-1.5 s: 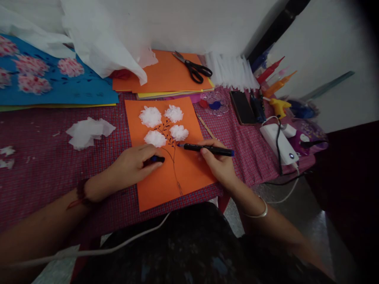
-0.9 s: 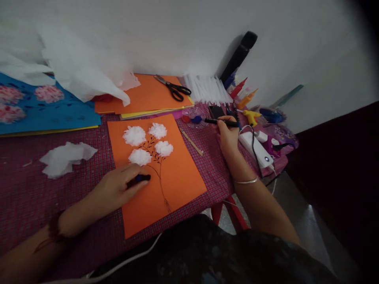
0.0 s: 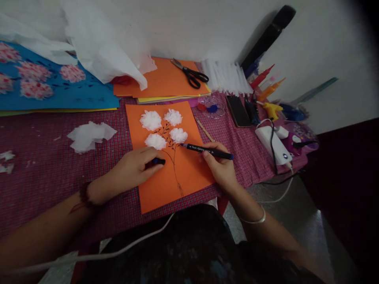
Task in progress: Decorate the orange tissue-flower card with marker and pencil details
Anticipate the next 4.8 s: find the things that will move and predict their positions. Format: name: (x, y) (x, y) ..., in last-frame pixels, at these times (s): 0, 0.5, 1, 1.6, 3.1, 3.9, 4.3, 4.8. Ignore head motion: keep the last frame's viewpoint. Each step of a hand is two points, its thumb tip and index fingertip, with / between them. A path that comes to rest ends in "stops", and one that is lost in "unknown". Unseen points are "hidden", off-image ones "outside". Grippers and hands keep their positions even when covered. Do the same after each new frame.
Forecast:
black marker with blue tip: (208, 151) (209, 150) (206, 151) (241, 124) (206, 155) (238, 110) (237, 112) (210, 163)
black and blue marker cap: (157, 162) (157, 161) (157, 161) (157, 161) (158, 161) (158, 161) (155, 156) (127, 130)
left hand: (161, 164)/(165, 161) (161, 164)/(164, 161) (161, 163)/(164, 161) (162, 164)/(165, 161) (160, 163)/(164, 161) (161, 163)/(164, 161) (161, 161)/(161, 158) (134, 131)/(129, 130)
right hand: (202, 152)/(203, 149) (204, 151)/(203, 148) (203, 151)/(201, 148) (239, 123)/(239, 121) (202, 156)/(202, 153) (234, 103)/(234, 107) (233, 111)/(232, 109) (205, 163)/(203, 159)

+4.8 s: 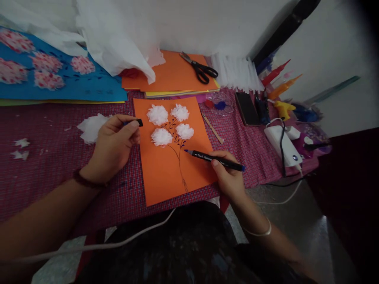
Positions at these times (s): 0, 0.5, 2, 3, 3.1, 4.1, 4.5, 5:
black marker with blue tip: (216, 159) (213, 160) (243, 107) (208, 144) (207, 144) (246, 110) (203, 145) (200, 145)
black and blue marker cap: (134, 123) (143, 128) (142, 129) (145, 131) stops
left hand: (141, 124)/(136, 122) (147, 130)/(145, 127) (149, 131)/(145, 128) (150, 132)/(149, 130) stops
right hand: (211, 159)/(209, 156) (209, 160)/(206, 156) (238, 103)/(240, 104) (204, 141)/(202, 142) (204, 141)/(202, 143) (243, 105)/(243, 107) (199, 144)/(198, 143) (196, 144)/(196, 143)

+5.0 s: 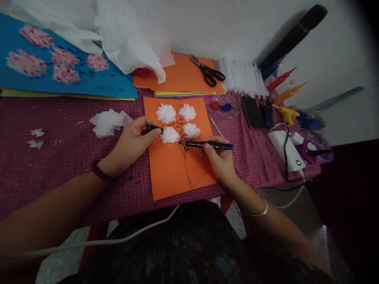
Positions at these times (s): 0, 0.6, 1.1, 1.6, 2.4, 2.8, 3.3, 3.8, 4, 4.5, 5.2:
black marker with blue tip: (207, 144) (251, 115) (249, 115) (210, 147) (218, 143) (253, 112) (244, 126) (203, 149) (202, 149) (231, 138) (250, 114)
right hand: (204, 143)/(203, 142) (252, 112)/(250, 111) (246, 113)/(245, 112) (206, 146)/(204, 144) (218, 140)/(215, 138) (253, 107)/(252, 110) (243, 122)/(242, 121) (199, 149)/(198, 147) (197, 149)/(197, 147) (233, 136)/(230, 134) (247, 112)/(246, 110)

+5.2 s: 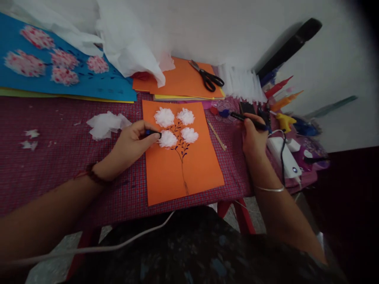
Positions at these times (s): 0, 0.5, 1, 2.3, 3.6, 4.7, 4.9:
black marker with blue tip: (247, 121) (205, 156) (209, 157) (212, 162) (254, 140) (210, 159) (208, 158)
right hand: (244, 118)/(244, 116) (200, 155)/(199, 154) (205, 155)/(203, 154) (210, 161)/(206, 156) (263, 136)/(253, 135) (205, 159)/(203, 155) (204, 158)/(202, 155)

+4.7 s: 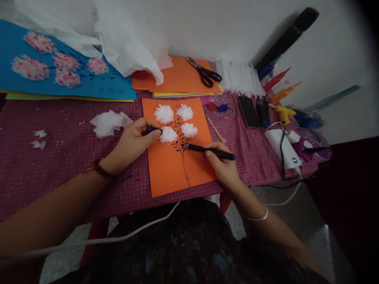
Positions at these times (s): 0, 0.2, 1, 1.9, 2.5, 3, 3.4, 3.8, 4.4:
black marker with blue tip: (210, 151) (208, 150) (239, 133) (225, 149) (213, 162) (209, 162) (222, 160) (218, 159) (228, 155)
black and blue marker cap: (154, 129) (154, 129) (153, 130) (155, 130) (155, 131) (156, 131) (156, 130) (156, 130) (140, 117)
left hand: (161, 132)/(158, 130) (161, 132)/(158, 131) (161, 132)/(159, 130) (163, 133)/(159, 132) (162, 134)/(159, 132) (162, 134)/(160, 131) (162, 134)/(160, 131) (162, 133)/(160, 130) (149, 117)/(143, 116)
right hand: (205, 151)/(203, 148) (204, 151)/(202, 148) (244, 130)/(237, 129) (225, 148)/(221, 144) (209, 162)/(206, 159) (204, 163)/(201, 159) (217, 158)/(214, 157) (213, 158)/(210, 156) (227, 152)/(227, 151)

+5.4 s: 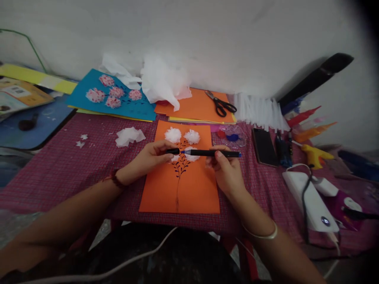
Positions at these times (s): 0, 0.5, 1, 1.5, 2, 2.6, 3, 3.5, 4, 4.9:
black marker with blue tip: (213, 153) (204, 158) (200, 165) (204, 170) (264, 148) (243, 177) stops
black and blue marker cap: (171, 151) (173, 159) (171, 162) (173, 167) (250, 132) (241, 162) stops
orange card with white tissue flowers: (181, 165) (181, 165) (181, 165) (181, 165) (181, 165) (181, 165) (186, 158) (164, 127) (183, 121) (178, 117)
left hand: (175, 157)/(177, 151) (178, 165)/(182, 159) (176, 162)/(181, 159) (173, 170)/(183, 150) (149, 128)/(151, 128) (153, 130)/(151, 130) (169, 146)/(168, 142) (133, 116)/(142, 114) (162, 152)/(163, 140) (157, 140)/(160, 134)
right hand: (215, 151)/(212, 150) (207, 156)/(205, 154) (205, 164)/(198, 163) (205, 172)/(199, 174) (259, 156)/(257, 146) (232, 188)/(229, 171) (213, 183)/(212, 169) (192, 135)/(194, 128) (208, 138)/(208, 131) (204, 140)/(205, 132)

